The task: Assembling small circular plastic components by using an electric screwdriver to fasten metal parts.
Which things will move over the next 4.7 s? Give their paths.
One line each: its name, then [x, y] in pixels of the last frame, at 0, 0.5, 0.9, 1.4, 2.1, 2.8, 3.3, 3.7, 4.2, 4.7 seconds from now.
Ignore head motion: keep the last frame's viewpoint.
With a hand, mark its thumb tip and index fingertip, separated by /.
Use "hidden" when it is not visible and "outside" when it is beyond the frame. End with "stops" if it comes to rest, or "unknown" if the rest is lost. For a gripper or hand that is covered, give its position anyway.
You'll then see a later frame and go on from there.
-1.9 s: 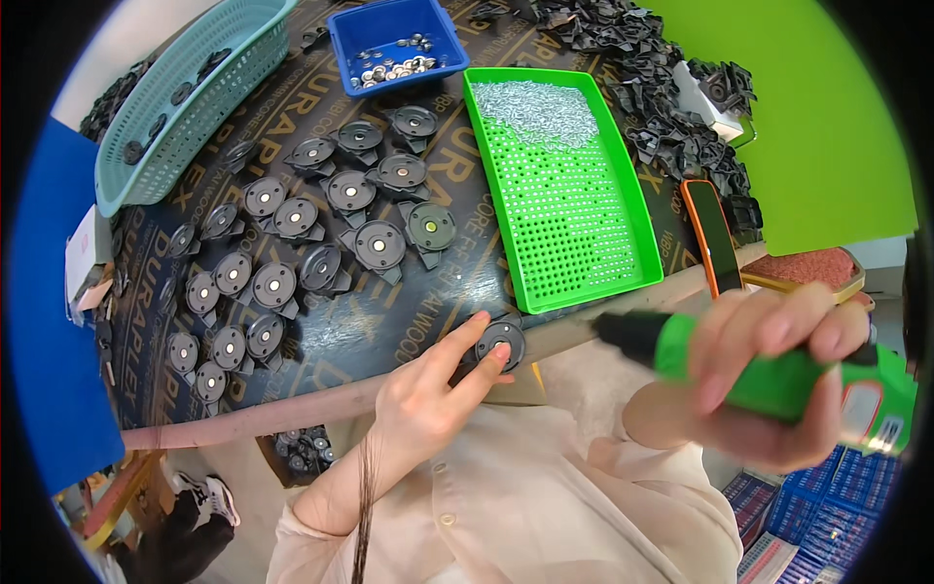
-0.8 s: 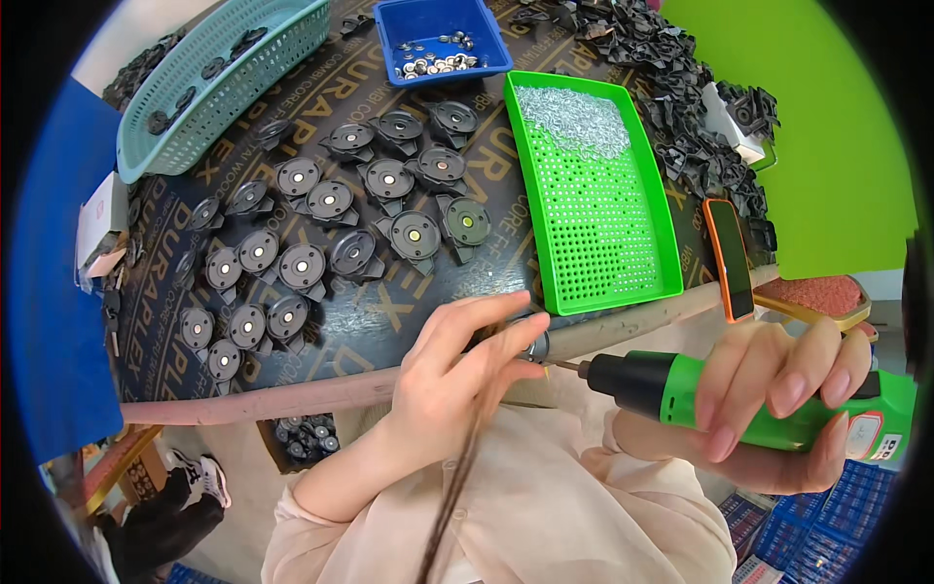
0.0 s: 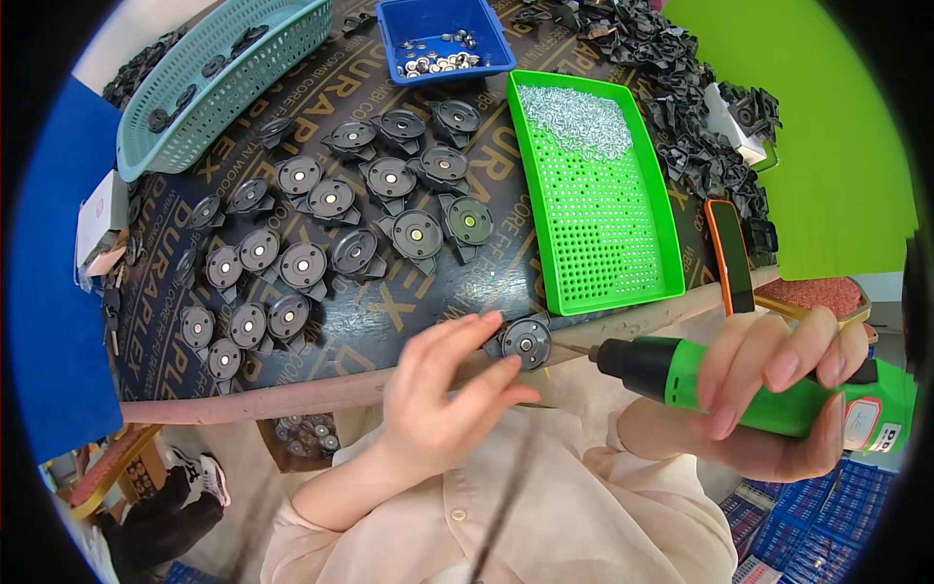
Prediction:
green electric screwdriver: [766, 391] [730, 380] [732, 395] [797, 339] [762, 210] [750, 378] [736, 375] [772, 246] [772, 251] [712, 400]
round black plastic component: [289, 315] [289, 315] [289, 315] [289, 315] [508, 348] [517, 346] stops
left hand: [523, 390]/[518, 344] [517, 377]/[527, 342] [502, 388]/[513, 355] [307, 377]/[287, 340] [489, 374]/[503, 352] [516, 376]/[514, 348] stops
right hand: [835, 419]/[828, 367] [741, 391]/[735, 342] [766, 435]/[778, 375] [850, 341]/[850, 288] [754, 159]/[739, 145] [766, 405]/[768, 343] [755, 402]/[749, 350] [787, 214]/[763, 179] [794, 219]/[764, 177] [701, 443]/[716, 379]

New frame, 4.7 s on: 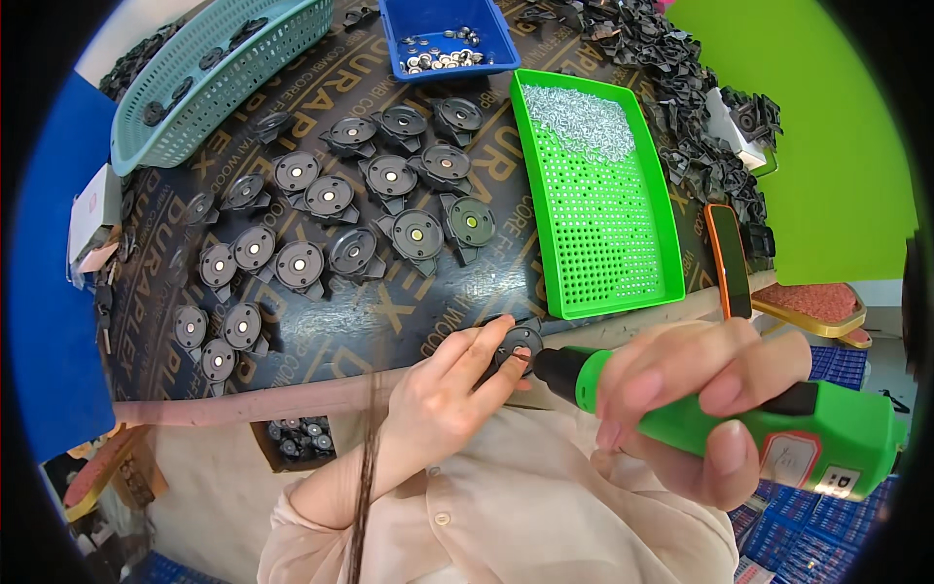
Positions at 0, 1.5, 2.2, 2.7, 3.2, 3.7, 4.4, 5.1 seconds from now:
green electric screwdriver: [722, 412] [736, 425] [773, 405] [804, 317] [764, 209] [758, 214] [740, 394] [735, 389]
round black plastic component: [518, 349] [517, 348] [336, 446] hidden hidden hidden hidden hidden
round black plastic component: [242, 326] [242, 326] [242, 326] [243, 334] [505, 347] [517, 352] stops
left hand: [514, 378]/[514, 353] [506, 378]/[513, 343] [366, 470]/[344, 435] [251, 374]/[249, 337] [474, 378]/[501, 358] [519, 390]/[526, 358] [510, 381]/[517, 352] [508, 378]/[516, 353]
right hand: [711, 454]/[726, 391] [747, 473]/[760, 418] [816, 435]/[828, 380] [836, 297]/[831, 244] [754, 156]/[737, 141] [750, 160]/[728, 143] [758, 422]/[764, 368] [742, 420]/[753, 365]

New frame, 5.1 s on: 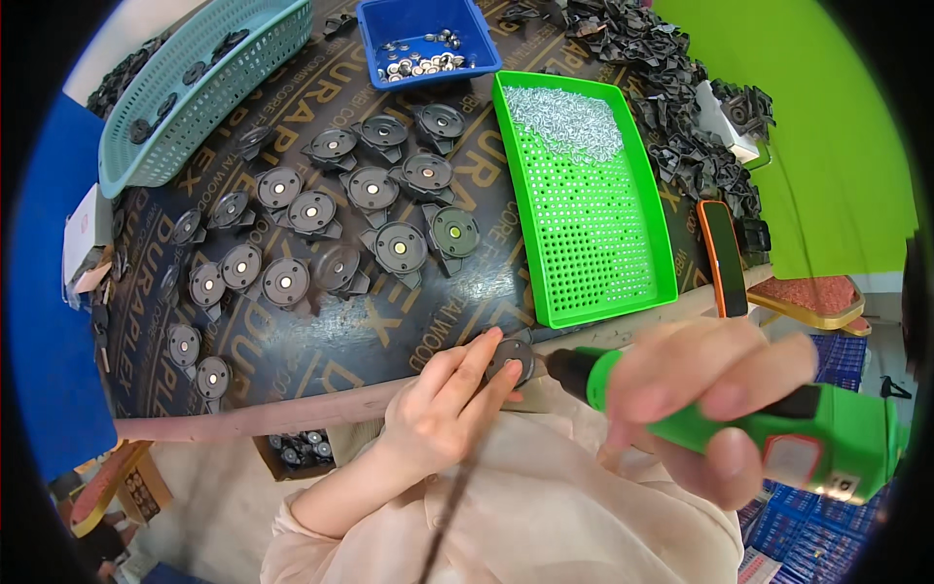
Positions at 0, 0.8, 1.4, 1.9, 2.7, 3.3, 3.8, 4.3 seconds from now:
green electric screwdriver: [725, 412] [747, 209] [747, 212] [715, 419] [744, 208] [740, 206] [734, 454] [720, 461]
right hand: [732, 443]/[744, 387] [737, 165]/[713, 133] [731, 158]/[708, 131] [717, 454]/[723, 393] [735, 163]/[718, 132] [724, 162]/[697, 131] [739, 510]/[756, 452] [703, 515]/[724, 458]

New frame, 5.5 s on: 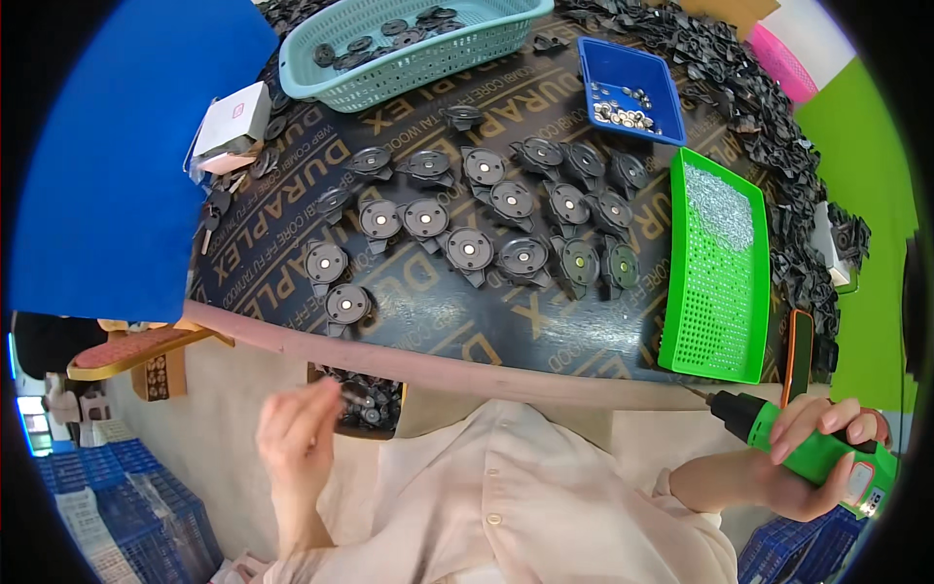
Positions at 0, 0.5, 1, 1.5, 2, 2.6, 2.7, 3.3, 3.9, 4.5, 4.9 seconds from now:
green electric screwdriver: [806, 447] [839, 335] [825, 327] [833, 364] [794, 434] [821, 326] [821, 325] [819, 322] [778, 439] [830, 366] [822, 314]
round black plastic component: [347, 304] [426, 344] [599, 370] [619, 383] stops
left hand: [339, 413]/[335, 384] [401, 370]/[426, 346] [580, 403]/[604, 364] [600, 408]/[619, 381] [602, 407]/[619, 379] [592, 407]/[618, 381] [592, 407]/[618, 382] [587, 406]/[617, 380] [605, 407]/[617, 381] stops
right hand: [840, 470]/[855, 423] [852, 307]/[843, 275] [819, 283]/[814, 264] [858, 363]/[858, 303] [792, 442]/[799, 407] [830, 297]/[825, 255] [827, 293]/[821, 253] [816, 286]/[804, 255] [776, 469]/[789, 429] [855, 371]/[852, 326] [819, 275]/[810, 245]

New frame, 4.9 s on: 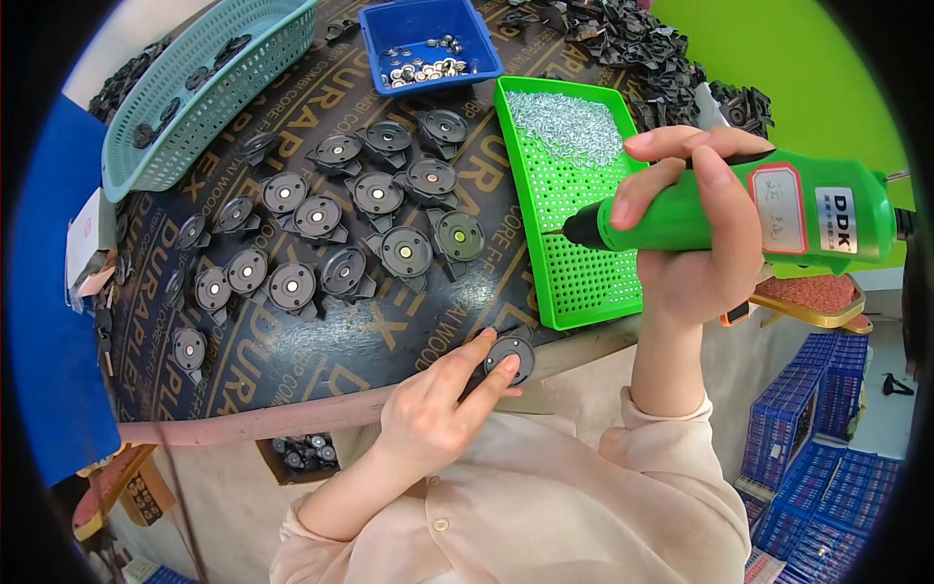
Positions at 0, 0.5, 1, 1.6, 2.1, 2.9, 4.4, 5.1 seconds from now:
green electric screwdriver: [734, 213] [770, 314] [724, 440] [758, 404] [778, 262] [738, 203] [740, 199] [732, 195]
round black plastic component: [509, 359] [510, 358] [511, 357] [367, 456] hidden hidden hidden hidden
round black plastic component: [188, 349] [188, 349] [188, 349] [188, 349] [159, 368] [505, 360] stops
left hand: [504, 381]/[509, 359] [505, 385]/[513, 358] [504, 382]/[509, 353] [383, 481]/[358, 447] [204, 368]/[189, 344] [506, 393]/[520, 360] [508, 385]/[511, 357] [500, 385]/[512, 360]
right hand: [713, 164]/[688, 129] [834, 329]/[819, 247] [713, 477]/[729, 423] [814, 434]/[823, 376] [803, 226]/[779, 181] [718, 154]/[699, 142] [734, 153]/[711, 126] [704, 146]/[691, 130]

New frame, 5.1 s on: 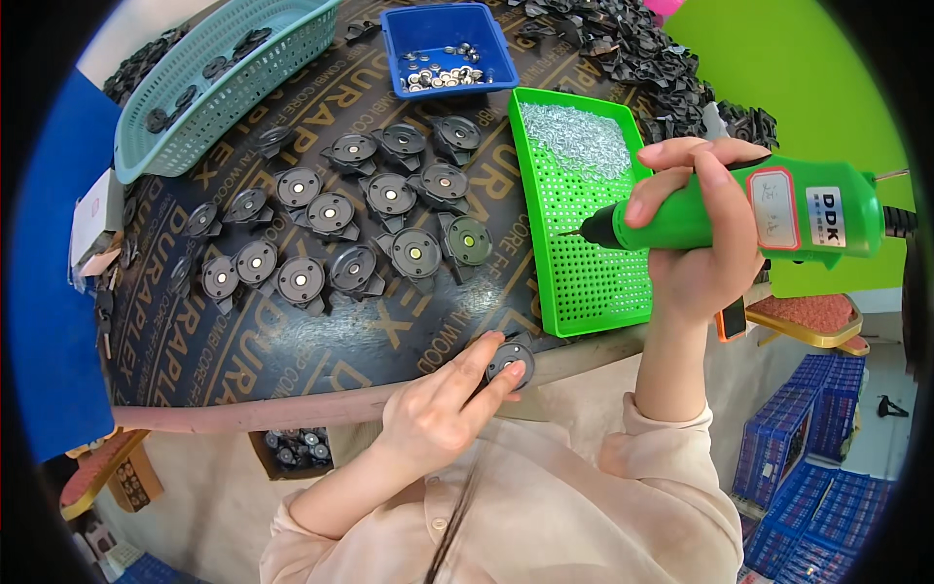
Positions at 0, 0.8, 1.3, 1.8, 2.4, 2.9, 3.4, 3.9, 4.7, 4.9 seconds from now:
green electric screwdriver: [734, 212] [705, 423] [765, 363] [733, 208] [736, 435] [700, 462] [784, 373] [750, 214] [746, 408] [734, 403]
round black plastic component: [299, 280] [299, 280] [299, 280] [299, 280] [299, 280] [299, 280] [299, 280] [429, 377] [518, 368] [518, 368]
left hand: [499, 390]/[513, 365] [510, 389]/[510, 364] [508, 391]/[510, 365] [501, 389]/[512, 365] [500, 389]/[513, 358] [495, 388]/[505, 358] [268, 409]/[266, 361] [397, 406]/[419, 376] [514, 396]/[519, 365] [505, 395]/[517, 367]
right hand: [710, 164]/[698, 148] [702, 463]/[714, 398] [817, 337]/[795, 270] [716, 161]/[696, 138] [757, 475]/[768, 418] [669, 501]/[701, 450] [830, 370]/[831, 318] [740, 167]/[724, 151] [776, 440]/[782, 383] [734, 425]/[740, 380]

